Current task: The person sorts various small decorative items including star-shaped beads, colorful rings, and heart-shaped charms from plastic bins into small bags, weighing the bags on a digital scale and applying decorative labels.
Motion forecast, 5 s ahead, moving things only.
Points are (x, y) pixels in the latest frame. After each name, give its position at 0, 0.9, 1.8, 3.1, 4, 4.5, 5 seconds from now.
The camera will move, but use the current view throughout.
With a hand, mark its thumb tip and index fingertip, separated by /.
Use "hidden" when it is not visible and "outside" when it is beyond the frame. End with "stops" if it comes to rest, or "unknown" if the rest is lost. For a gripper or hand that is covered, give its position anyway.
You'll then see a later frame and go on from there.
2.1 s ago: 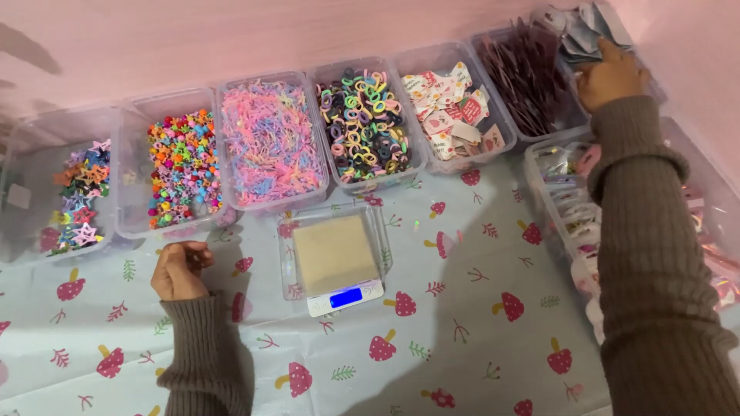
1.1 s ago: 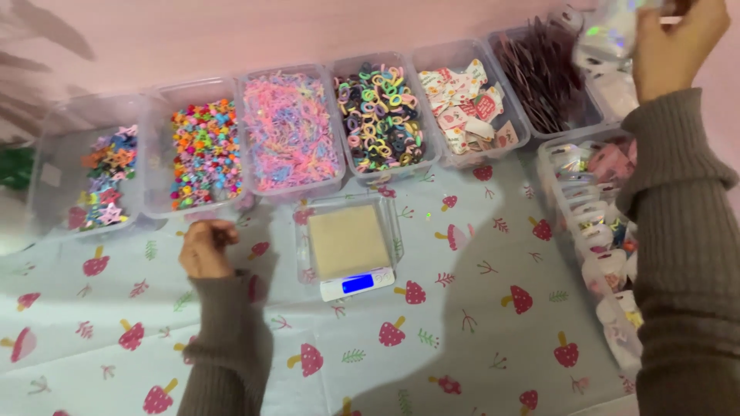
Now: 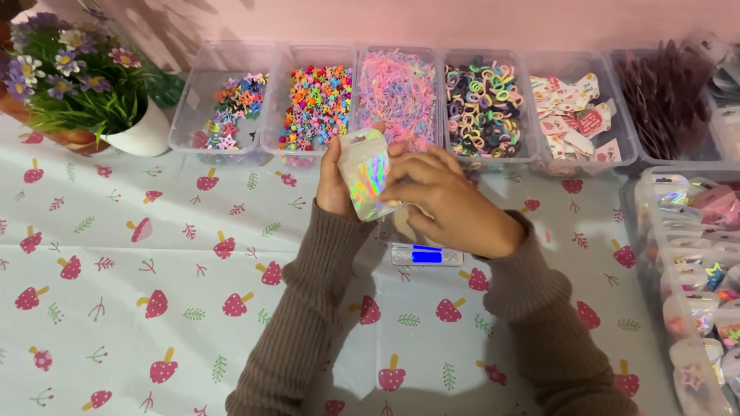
holographic zip pouch: (367, 173) (395, 200) (393, 199) (397, 212) (407, 144) (392, 139) (393, 149)
left hand: (333, 137)/(384, 128) (375, 156)/(414, 162) (389, 163)/(428, 165) (394, 190)/(394, 194) (399, 172)/(403, 171) (398, 176)/(395, 175) (395, 175)/(392, 184)
right hand: (408, 210)/(385, 200) (409, 178)/(403, 164) (413, 176)/(412, 166) (418, 190)/(411, 193) (408, 166)/(415, 161) (405, 171)/(407, 156) (409, 179)/(410, 168)

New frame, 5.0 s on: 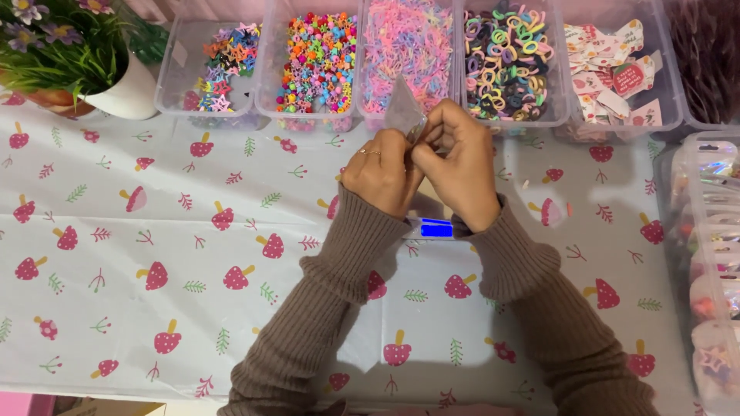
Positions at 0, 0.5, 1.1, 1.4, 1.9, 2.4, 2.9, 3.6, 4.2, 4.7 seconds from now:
holographic zip pouch: (405, 112) (419, 112) (389, 159) (384, 188) (390, 184) (347, 152) (335, 150) stops
pink tulip card label: hidden hidden hidden hidden hidden hidden hidden (594, 21) (326, 97) (331, 118)
left hand: (406, 143)/(403, 153) (431, 158)/(417, 112) (401, 161)/(410, 114) (398, 148)/(424, 168) (403, 154)/(430, 147) (323, 130)/(373, 130) (307, 129)/(359, 133) (312, 128)/(364, 132) (308, 125)/(361, 128) (313, 120)/(363, 130)
right hand: (422, 146)/(423, 134) (432, 133)/(437, 116) (395, 169)/(387, 150) (397, 165)/(405, 171) (413, 167)/(404, 175) (540, 78)/(535, 81) (575, 86)/(598, 62) (611, 34)/outside (337, 97)/(347, 79) (342, 117)/(348, 104)

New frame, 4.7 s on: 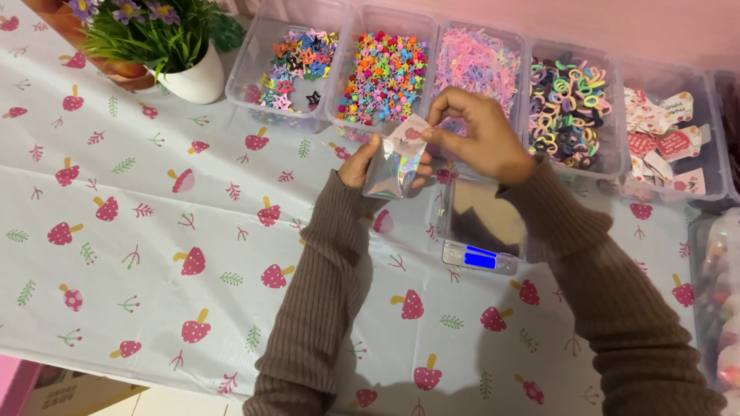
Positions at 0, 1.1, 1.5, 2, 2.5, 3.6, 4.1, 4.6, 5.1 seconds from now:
holographic zip pouch: (393, 166) (334, 136) (340, 134) (355, 143) (365, 156) (370, 159) (382, 145) (384, 144) (383, 137)
pink tulip card label: (409, 135) (338, 153) (342, 152) (355, 158) (364, 168) (370, 169) (381, 154) (382, 153) (382, 145)
small magenta bead clip: hidden hidden hidden (366, 74) hidden (375, 137) (390, 122) (391, 127) (396, 115)
left hand: (380, 133)/(423, 150) (301, 118)/(357, 111) (306, 115)/(363, 112) (327, 117)/(379, 122) (350, 126)/(393, 140) (376, 164)/(391, 147) (388, 146)/(397, 140) (389, 144)/(388, 149) (383, 136)/(395, 130)
right hand: (420, 136)/(430, 125) (387, 119)/(381, 128) (377, 111)/(375, 133) (362, 74)/(366, 67) (384, 126)/(371, 130) (389, 138)/(367, 132) (389, 128)/(385, 123) (393, 125)/(385, 113) (393, 119)/(381, 109)

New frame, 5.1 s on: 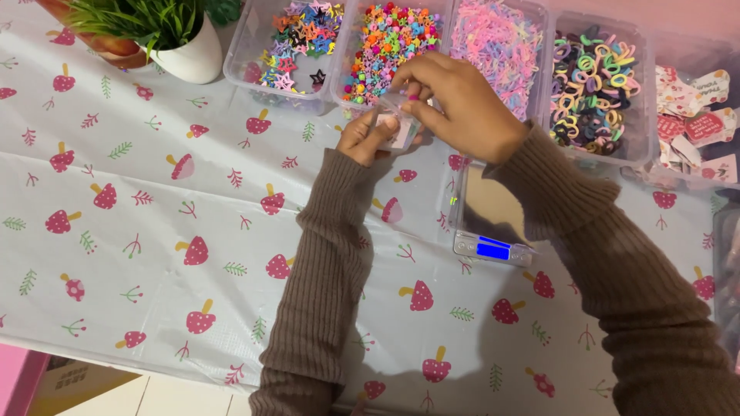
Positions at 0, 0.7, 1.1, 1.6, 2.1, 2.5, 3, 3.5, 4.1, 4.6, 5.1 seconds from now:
holographic zip pouch: (397, 122) (400, 128) (400, 126) (399, 124) (409, 148) (405, 143) (404, 142) (403, 144) (400, 151) (360, 125) (329, 114)
pink tulip card label: (394, 131) (400, 140) (399, 136) (396, 131) (406, 156) (402, 149) (401, 148) (400, 149) (396, 163) (361, 141) (334, 130)
small magenta bead clip: (413, 98) (410, 107) (406, 113) hidden hidden hidden hidden hidden hidden (368, 129) (337, 115)
left hand: (396, 121)/(409, 114) (395, 121)/(411, 120) (402, 127)/(410, 128) (406, 125)/(414, 119) (406, 129)/(424, 130) (389, 118)/(425, 123) (405, 139)/(422, 125) (388, 120)/(425, 126) (386, 120)/(426, 115) (330, 107)/(378, 79) (293, 99)/(335, 79)
right hand: (408, 103)/(396, 92) (407, 111)/(387, 84) (408, 113)/(393, 82) (414, 111)/(402, 73) (422, 117)/(398, 90) (420, 105)/(403, 73) (419, 111)/(397, 78) (419, 111)/(405, 64) (405, 120)/(410, 122) (433, 82)/(413, 78) (375, 114)/(367, 106)

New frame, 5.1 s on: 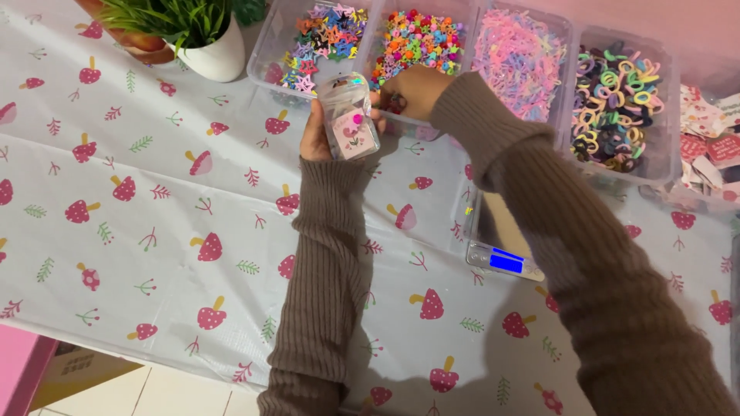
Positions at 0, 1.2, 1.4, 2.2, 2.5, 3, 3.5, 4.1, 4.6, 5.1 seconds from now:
holographic zip pouch: (349, 118) (367, 122) (375, 128) (383, 135) (384, 134) (382, 133) (382, 135) (389, 149) (349, 122) (355, 119)
pink tulip card label: (354, 134) (369, 139) (375, 143) (381, 148) (381, 148) (380, 147) (380, 148) (387, 160) (352, 138) (357, 135)
small magenta bead clip: (357, 119) (375, 124) (382, 130) (392, 137) (391, 138) (391, 138) (391, 139) hidden hidden hidden
bunch of red and purple bead clips: (395, 103) (430, 66) (416, 68) (380, 136) (381, 135) (381, 132) (380, 133) (386, 151) (349, 130) (354, 128)
left hand: (315, 101)/(357, 84) (337, 102)/(384, 100) (349, 107)/(390, 94) (357, 109)/(400, 107) (357, 108)/(402, 112) (357, 105)/(402, 105) (360, 105)/(406, 112) (367, 108)/(414, 122) (315, 104)/(363, 89) (320, 100)/(365, 86)
right hand: (394, 119)/(386, 111) (432, 69)/(429, 58) (415, 73)/(409, 62) (397, 100)/(387, 95) (400, 100)/(385, 97) (389, 101)/(390, 103) (398, 108)/(387, 104) (394, 133)/(390, 126) (436, 76)/(430, 93) (444, 74)/(434, 84)

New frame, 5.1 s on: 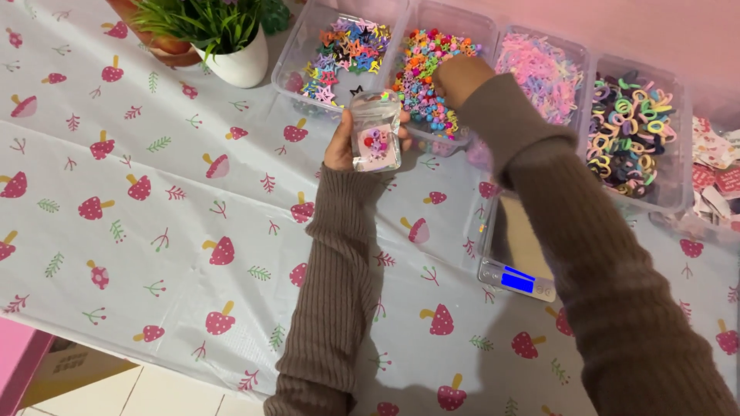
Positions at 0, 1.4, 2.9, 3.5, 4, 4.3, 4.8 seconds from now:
bunch of green and pink bead clips: hidden hidden hidden (423, 66) (395, 97) (392, 127) (379, 130)
left hand: (344, 112)/(388, 101) (345, 108)/(392, 100) (343, 110)/(391, 101) (348, 110)/(397, 102) (357, 113)/(407, 117) (361, 111)/(407, 118) (348, 111)/(392, 104)
right hand: (463, 93)/(452, 101) (410, 87)/(399, 89) (423, 105)/(410, 111) (409, 77)/(406, 74) (392, 104)/(384, 97) (404, 107)/(384, 92) (430, 77)/(420, 88)

